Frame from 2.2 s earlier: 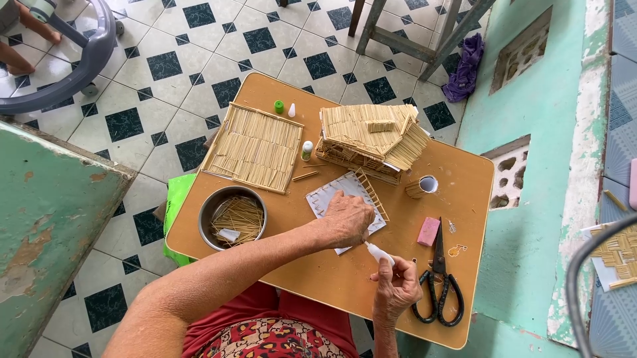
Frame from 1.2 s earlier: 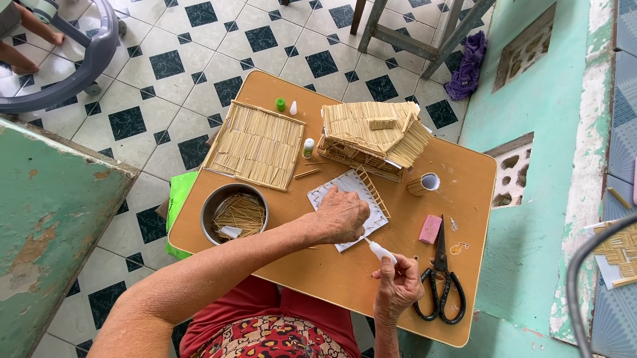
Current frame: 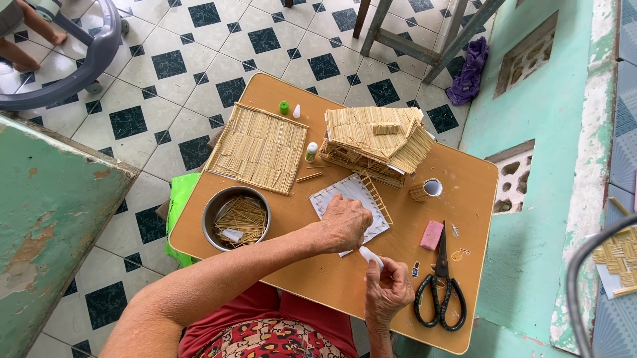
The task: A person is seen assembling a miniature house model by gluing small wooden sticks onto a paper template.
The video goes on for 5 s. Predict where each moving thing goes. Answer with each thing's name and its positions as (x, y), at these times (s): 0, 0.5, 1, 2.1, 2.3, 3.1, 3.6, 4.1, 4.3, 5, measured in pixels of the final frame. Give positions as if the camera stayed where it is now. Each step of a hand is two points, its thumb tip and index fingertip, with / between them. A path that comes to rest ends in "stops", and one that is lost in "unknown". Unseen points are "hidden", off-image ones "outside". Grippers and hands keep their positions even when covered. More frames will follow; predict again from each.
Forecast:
small white glue bottle: (371, 258) (371, 257) (371, 257) (375, 259) (375, 260) (373, 259) (380, 260) (401, 295) (381, 293) (389, 296)
left hand: (355, 234)/(357, 233) (356, 233)/(359, 233) (351, 237)/(358, 236) (360, 237)/(359, 233) (362, 238)/(359, 230) (353, 243)/(353, 235) (358, 232)/(351, 230) (390, 300)/(385, 285) (377, 299)/(381, 288) (348, 299)/(358, 289)
right hand: (374, 260)/(379, 262) (374, 257)/(379, 259) (374, 259)/(378, 262) (381, 263)/(384, 266) (381, 263)/(384, 266) (380, 262)/(382, 265) (387, 266)/(389, 266) (398, 301)/(393, 292) (380, 305)/(382, 284) (384, 300)/(398, 296)

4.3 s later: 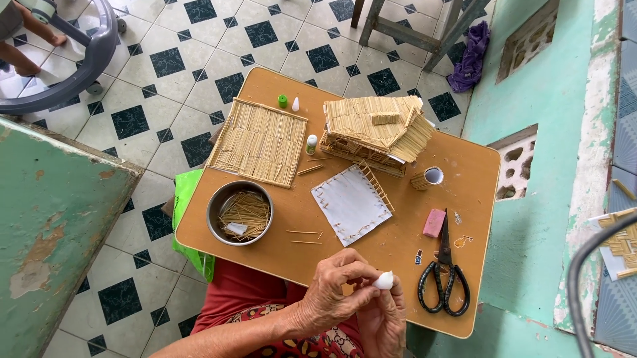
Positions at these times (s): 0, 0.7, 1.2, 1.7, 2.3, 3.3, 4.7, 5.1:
small white glue bottle: (384, 281) (393, 283) (448, 195) (454, 210) (414, 229) (404, 230) (360, 218) (349, 216)
white conical glue cap: (296, 104) (296, 104) (296, 104) (296, 104) hidden hidden (326, 193) (330, 202)
left hand: (380, 286)/(383, 275) (352, 287)/(362, 277) (335, 298)/(338, 299) (324, 276)/(334, 269) (289, 102)/(300, 101) (288, 98)/(297, 101) (321, 189)/(327, 190) (329, 202)/(327, 196)
right hand: (383, 292)/(386, 273) (388, 287)/(401, 284) (443, 197)/(453, 199) (445, 212)/(455, 216) (407, 232)/(417, 228) (397, 232)/(405, 229) (363, 225)/(372, 219) (351, 220)/(360, 214)

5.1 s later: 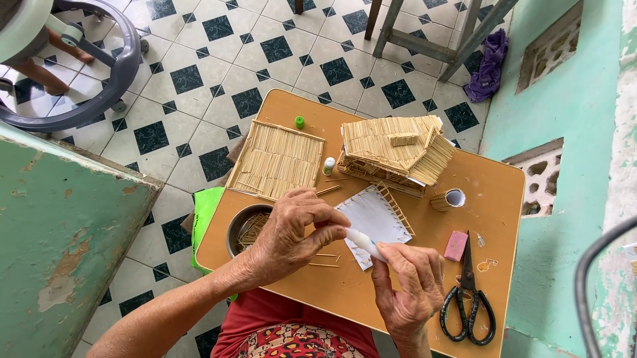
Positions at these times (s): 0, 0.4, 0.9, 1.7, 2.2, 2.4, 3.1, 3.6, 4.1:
small white glue bottle: (370, 248) (371, 254) (362, 276) (406, 278) (476, 210) (488, 206) (458, 199) stops
white conical glue cap: (351, 235) (355, 244) (356, 283) (421, 285) (488, 212) (509, 210) (469, 200) stops
left hand: (351, 234)/(348, 227) (353, 241)/(351, 236) (346, 248)/(354, 270) (379, 293)/(390, 269) (368, 314)/(366, 312) (358, 318)/(356, 314) (357, 314)/(355, 312) (342, 280)/(348, 268) (341, 270)/(349, 263)
right hand: (372, 252)/(382, 247) (375, 260)/(383, 255) (364, 280)/(357, 273) (390, 276)/(401, 270) (464, 208)/(480, 205) (482, 204)/(498, 201) (458, 199)/(474, 190) (414, 253)/(422, 242) (403, 261)/(405, 256)

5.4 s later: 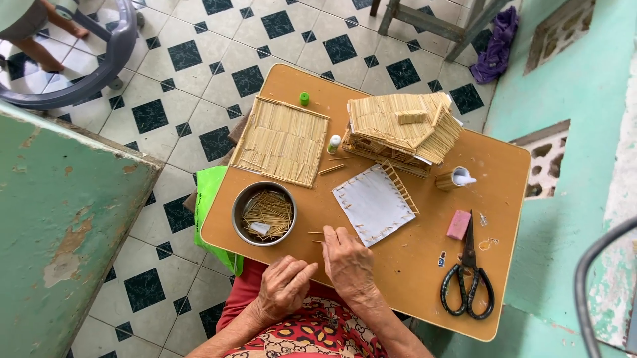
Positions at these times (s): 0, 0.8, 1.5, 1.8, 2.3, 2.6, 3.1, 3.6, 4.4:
thin wooden stick: (317, 233) (316, 237) (322, 233) (325, 231) (331, 228) (358, 228) (383, 221) (395, 219) (441, 211)
left hand: (309, 272)/(315, 266) (314, 246)/(317, 239) (330, 236)/(331, 223) (310, 225)/(315, 218) (324, 236)/(323, 224) (357, 231)/(357, 232) (376, 224)/(376, 222) (385, 226)/(386, 221) (417, 217)/(419, 217)
right hand: (324, 240)/(328, 227) (331, 230)/(331, 238) (327, 232)/(325, 239) (322, 254)/(324, 237) (346, 236)/(334, 231) (356, 224)/(352, 219) (379, 216)/(388, 197) (404, 215)/(398, 208) (438, 198)/(436, 202)

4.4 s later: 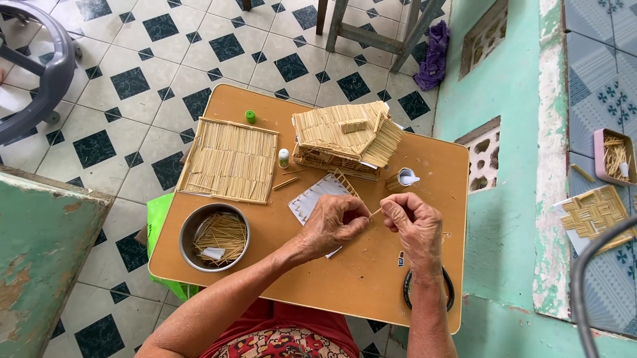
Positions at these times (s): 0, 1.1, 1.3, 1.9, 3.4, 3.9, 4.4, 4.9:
thin wooden stick: (376, 212) (383, 212) (383, 219) (376, 227) (358, 237) (359, 234) (369, 223) (372, 222)
left hand: (367, 221)/(369, 221) (374, 222)/(373, 224) (368, 225)/(371, 230) (362, 235)/(360, 241) (352, 217)/(359, 222) (353, 217)/(363, 220) (353, 225)/(357, 228) (347, 226)/(352, 235)
right hand: (383, 200)/(383, 204) (380, 215)/(379, 217) (382, 222)/(378, 226) (375, 231)/(372, 233) (364, 231)/(362, 234) (363, 228)/(361, 233) (367, 229)/(363, 231) (370, 228)/(365, 229)

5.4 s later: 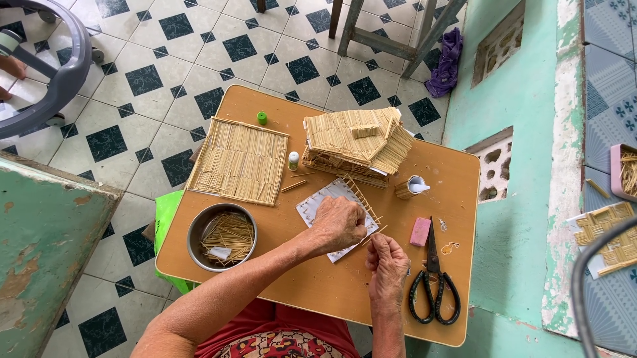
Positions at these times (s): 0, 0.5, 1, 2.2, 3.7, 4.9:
thin wooden stick: (375, 235) (363, 244) (365, 243) (384, 229) (370, 228) (366, 225)

